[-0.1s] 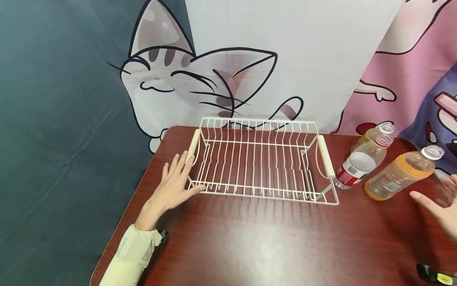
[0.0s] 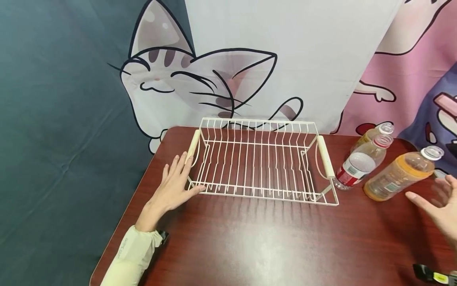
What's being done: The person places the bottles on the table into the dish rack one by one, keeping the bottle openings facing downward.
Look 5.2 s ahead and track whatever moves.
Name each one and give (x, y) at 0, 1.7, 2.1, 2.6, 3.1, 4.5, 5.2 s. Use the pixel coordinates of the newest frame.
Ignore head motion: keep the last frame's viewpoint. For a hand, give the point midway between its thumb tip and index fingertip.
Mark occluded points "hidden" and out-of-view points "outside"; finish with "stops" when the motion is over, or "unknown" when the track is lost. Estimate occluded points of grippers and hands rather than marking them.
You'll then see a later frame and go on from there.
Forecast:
clear bottle with orange bands: (398, 175) (433, 157) (421, 128) (350, 121) (296, 132) (254, 145) (246, 139)
right hand: (434, 186) (442, 156) (419, 136) (349, 128) (298, 133) (260, 150) (283, 138)

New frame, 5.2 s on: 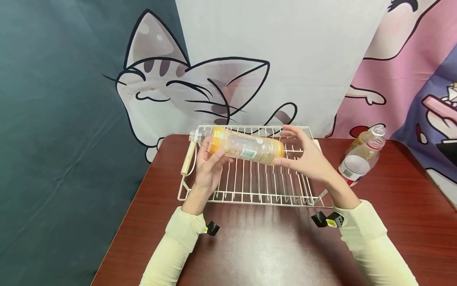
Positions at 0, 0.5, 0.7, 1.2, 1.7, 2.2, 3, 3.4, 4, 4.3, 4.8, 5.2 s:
clear bottle with orange bands: (241, 145) (246, 142) (250, 142) (252, 138) (271, 110) (261, 96) (226, 127) (228, 135) stops
left hand: (221, 143) (223, 141) (226, 143) (230, 149) (195, 164) (195, 174) stops
right hand: (278, 143) (272, 149) (271, 144) (274, 133) (290, 95) (272, 77) (229, 108) (229, 115) (226, 122) (229, 122) (230, 122) (245, 112)

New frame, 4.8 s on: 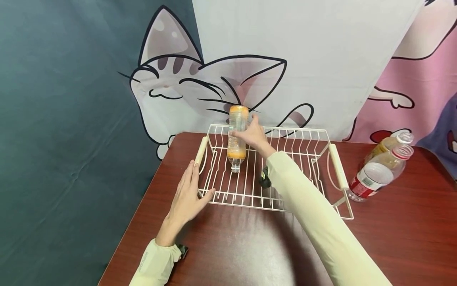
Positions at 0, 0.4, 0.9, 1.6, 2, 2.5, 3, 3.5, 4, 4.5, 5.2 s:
clear bottle with red and white label: (378, 174) (378, 174) (378, 174) (378, 174) (378, 174) (383, 174) (383, 173) (393, 164) (391, 137) (354, 126) (296, 133)
right hand: (242, 122) (259, 112) (313, 94) (436, 161) (388, 177) (380, 176) (377, 178) (387, 170) (385, 145) (351, 132) (297, 137)

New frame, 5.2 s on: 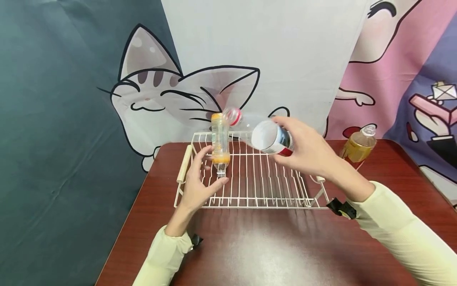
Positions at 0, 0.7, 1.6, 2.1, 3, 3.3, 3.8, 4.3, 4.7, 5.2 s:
clear bottle with red and white label: (266, 135) (238, 157) (237, 161) (232, 154) (246, 150) (245, 149) (261, 132) (269, 109) (249, 129) (243, 141)
left hand: (218, 162) (230, 156) (232, 160) (221, 154) (229, 152) (229, 151) (229, 155) (192, 167) (188, 179) (189, 183)
right hand: (272, 139) (248, 159) (246, 163) (278, 142) (267, 149) (267, 148) (283, 124) (281, 92) (253, 110) (245, 123)

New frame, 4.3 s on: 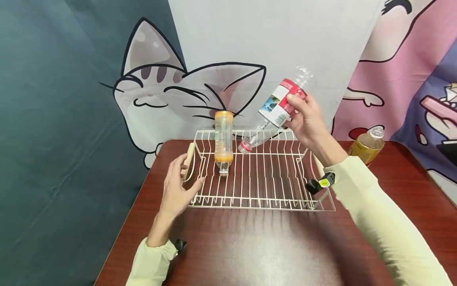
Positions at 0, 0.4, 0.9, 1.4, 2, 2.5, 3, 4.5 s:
clear bottle with red and white label: (276, 109) (254, 128) (247, 141) stops
left hand: (195, 167) (191, 178) (191, 182) stops
right hand: (288, 92) (258, 109) (250, 122) (245, 127) (246, 127) (248, 127) (250, 127) (393, 138)

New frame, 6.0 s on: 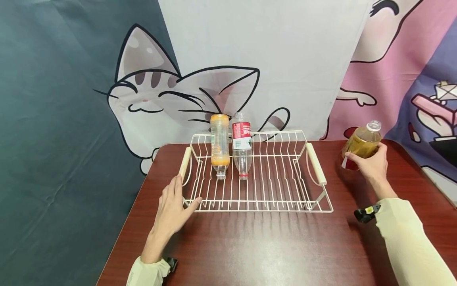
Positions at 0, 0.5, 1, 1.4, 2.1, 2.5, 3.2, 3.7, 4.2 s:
bottle with yellow and red label: (361, 146) (355, 128) (344, 110) (322, 110) (285, 128) (275, 134) (250, 151) (244, 154) (240, 149)
right hand: (365, 147) (357, 130) (343, 113) (321, 112) (284, 129) (274, 136) (251, 154) (248, 157) (278, 149)

